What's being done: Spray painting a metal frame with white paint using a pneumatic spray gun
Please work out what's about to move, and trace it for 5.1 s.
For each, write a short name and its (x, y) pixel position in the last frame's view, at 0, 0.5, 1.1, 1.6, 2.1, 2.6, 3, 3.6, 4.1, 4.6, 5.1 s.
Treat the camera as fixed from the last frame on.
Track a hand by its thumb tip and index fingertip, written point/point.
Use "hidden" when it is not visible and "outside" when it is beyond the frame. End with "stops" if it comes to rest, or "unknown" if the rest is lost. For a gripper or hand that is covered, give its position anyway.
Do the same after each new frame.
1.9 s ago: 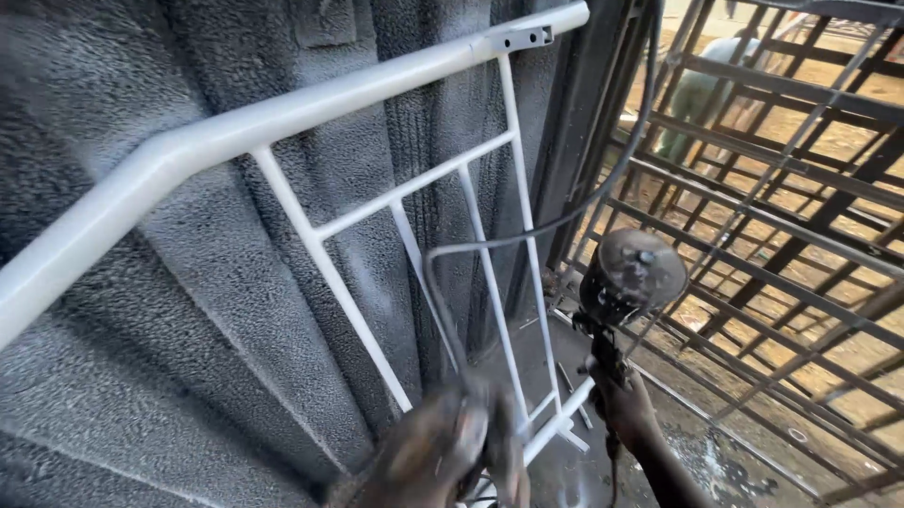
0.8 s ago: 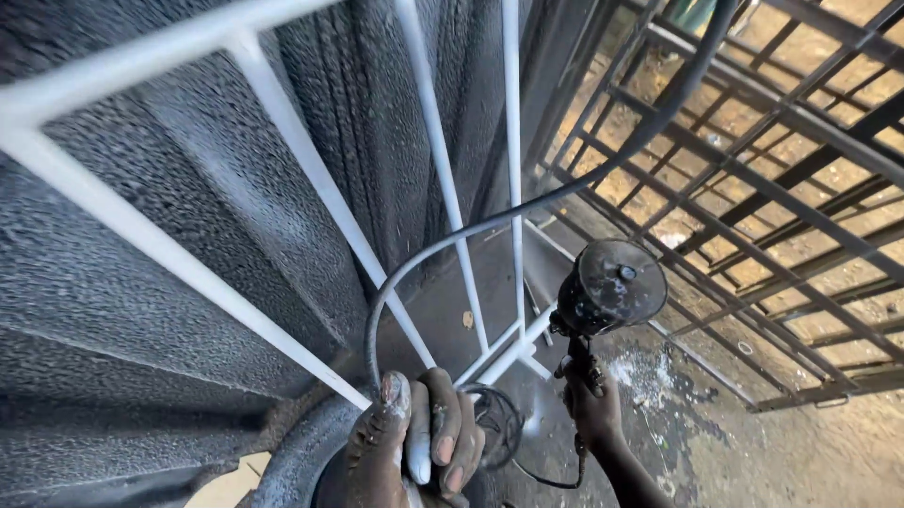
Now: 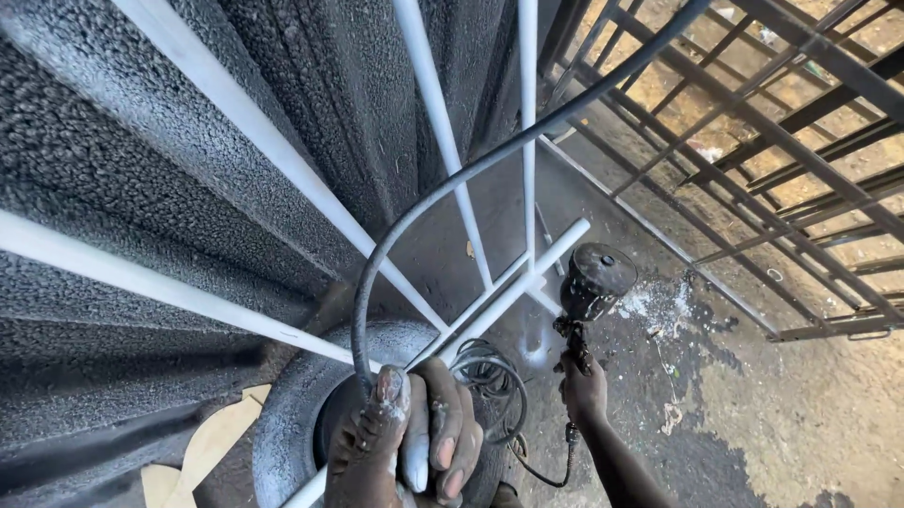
black paint spray gun with cup: (589, 296) (650, 200) outside hidden hidden outside outside hidden hidden hidden hidden
long black air hose: (366, 381) outside hidden hidden outside hidden outside hidden hidden hidden hidden
left hand: (393, 381)/(416, 477) outside unknown
right hand: (566, 356)/(560, 373) (593, 284)/(581, 310) outside/(750, 34) unknown

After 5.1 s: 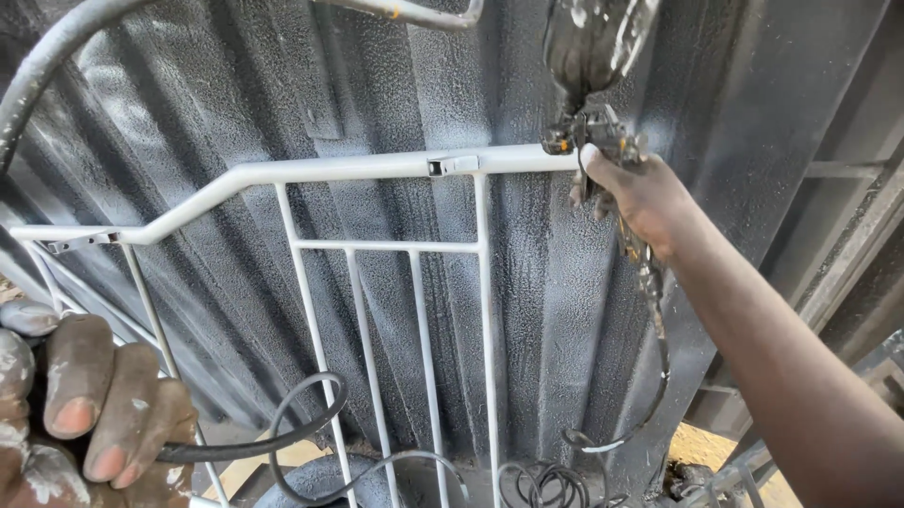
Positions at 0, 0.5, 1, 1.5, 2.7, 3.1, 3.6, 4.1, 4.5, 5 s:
black paint spray gun with cup: (593, 87) (619, 148) (611, 187) (651, 182) (647, 233) (632, 291) (615, 444) (618, 398) (667, 415) outside
long black air hose: (169, 453) (50, 298) (128, 281) (183, 259) (242, 250) (248, 252) (265, 267) (255, 281) (186, 391) (239, 456)
left hand: (5, 417)/(18, 434) (62, 321)/(95, 382) (134, 287)/(178, 381) (188, 266)/(215, 326) (247, 260)/(267, 313) (245, 271)/(276, 272) (261, 284)/(293, 280) (249, 302)/(281, 300) (170, 444)/(215, 415) (252, 505)/outside
right hand: (585, 156)/(576, 180) (605, 229)/(596, 232) (602, 256)/(591, 276) (624, 257)/(611, 265) (625, 307)/(612, 312) (606, 361)/(596, 359) outside (603, 468)/(593, 484) (639, 505)/outside outside

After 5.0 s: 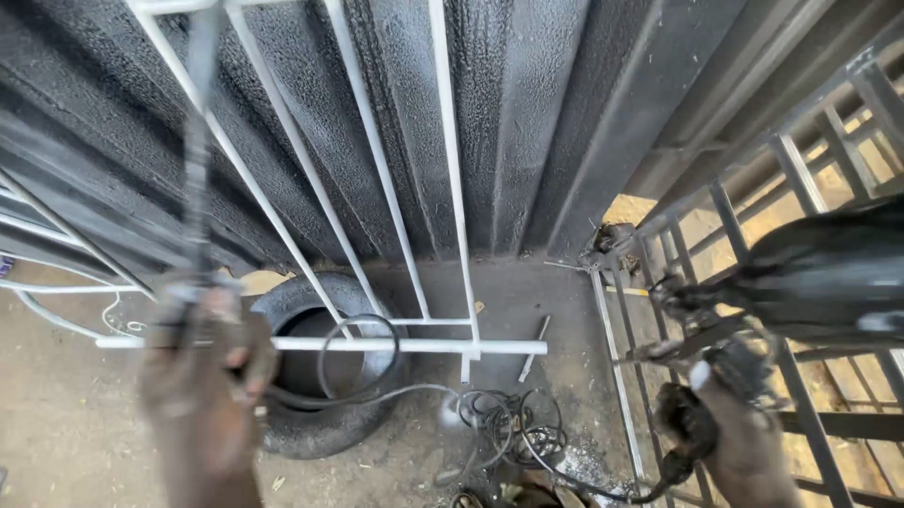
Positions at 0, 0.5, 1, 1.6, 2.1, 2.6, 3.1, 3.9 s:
black paint spray gun with cup: (770, 294) (589, 321) (571, 293) (585, 282) (557, 321) (546, 350) (552, 334) (540, 324)
long black air hose: (198, 279) (379, 413) (387, 416) (399, 412) (401, 408) (401, 404) (403, 410) (375, 434)
left hand: (240, 324)/(260, 354) (383, 412)/(389, 424) (394, 416)/(403, 420) (405, 409)/(415, 415) (410, 406)/(415, 410) (414, 401)/(414, 401) (413, 405)/(419, 412) (383, 426)/(393, 432)
right hand: (678, 377)/(676, 355) (563, 374)/(564, 406) (549, 345)/(543, 364) (557, 335)/(555, 356) (542, 368)/(547, 391) (539, 396)/(542, 413) (540, 383)/(539, 402) (526, 373)/(523, 390)

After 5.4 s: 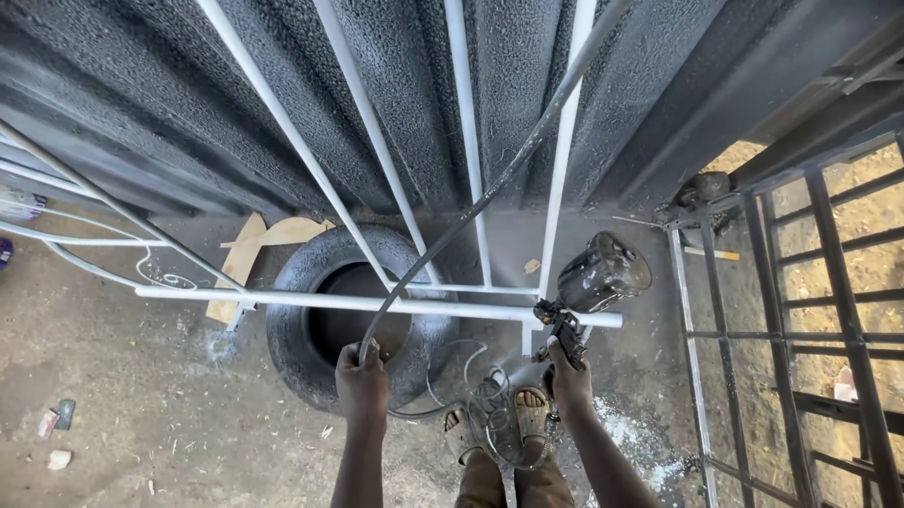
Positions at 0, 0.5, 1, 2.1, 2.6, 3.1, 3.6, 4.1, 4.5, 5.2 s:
black paint spray gun with cup: (583, 292) (580, 287) (626, 254) (653, 172) (803, 10) (679, 134) (581, 214) (527, 50) outside (498, 229)
long black air hose: (363, 353) (360, 356) (339, 359) (278, 364) (258, 362) (253, 356) (213, 356) (111, 300) (42, 249) (116, 273)
left hand: (372, 342)/(377, 350) (370, 346)/(377, 355) (346, 350)/(355, 357) (291, 358)/(303, 367) (262, 353)/(273, 365) (260, 351)/(271, 361) (228, 350)/(243, 357) (118, 289)/(119, 302) (59, 237)/(70, 255) (138, 262)/(135, 288)
right hand: (550, 344)/(549, 363) (555, 345)/(553, 369) (576, 333)/(568, 354) (592, 261)/(566, 292) (650, 159)/(623, 190) (603, 243)/(584, 274) (558, 294)/(547, 325) (477, 178)/(459, 200) (415, 129)/(408, 149) (470, 292)/(458, 310)

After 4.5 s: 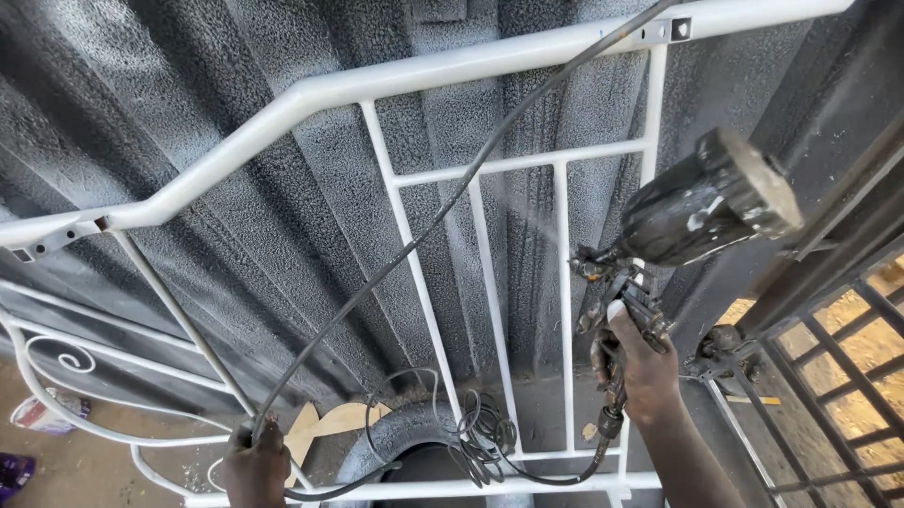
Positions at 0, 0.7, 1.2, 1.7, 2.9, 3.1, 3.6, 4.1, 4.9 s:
black paint spray gun with cup: (657, 240) (611, 381) (653, 257) (616, 335) (603, 416) (609, 374) (598, 306) (500, 353) (412, 279)
long black air hose: (257, 430) (332, 443) (325, 459) (324, 479) (358, 476) (345, 480) (285, 482) (210, 405) (155, 352)
left hand: (272, 419)/(274, 435) (345, 433)/(346, 456) (338, 448)/(337, 473) (340, 467)/(337, 485) (374, 471)/(373, 490) (360, 469)/(362, 486) (305, 467)/(295, 501) (234, 394)/(223, 405) (180, 350)/(159, 361)
right hand: (612, 311)/(597, 323) (603, 438)/(594, 458) (622, 325)/(604, 336) (597, 392)/(590, 412) (593, 479)/(598, 500) (596, 437)/(590, 460) (564, 380)/(569, 390) (495, 426)/(511, 422) (424, 350)/(438, 339)

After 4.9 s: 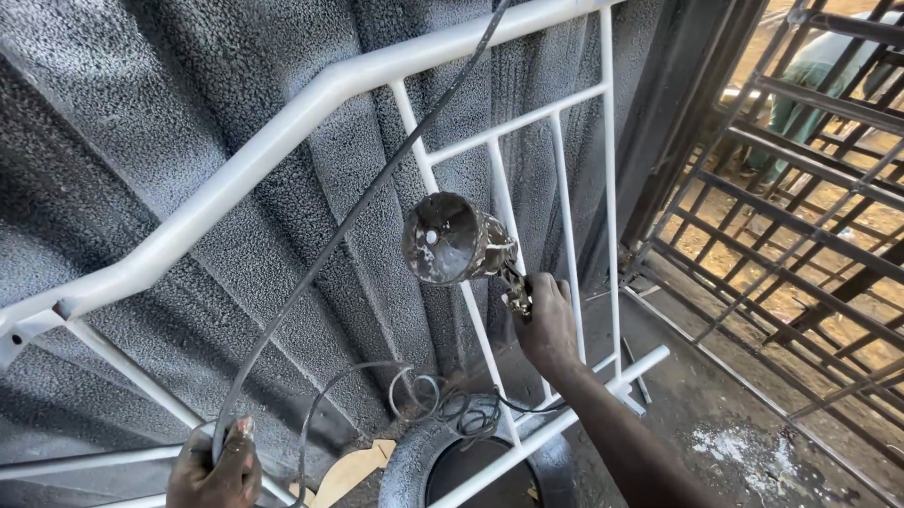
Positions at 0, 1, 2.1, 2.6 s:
black paint spray gun with cup: (477, 248) (509, 402) (504, 367) (508, 233)
long black air hose: (218, 444) (282, 468) (272, 475) (259, 463)
left hand: (249, 429)/(229, 452) (308, 446)/(303, 469) (300, 457)/(297, 459) (286, 446)/(286, 454)
right hand: (515, 307)/(528, 289) (551, 450)/(559, 434) (567, 417)/(564, 385) (535, 293)/(543, 282)

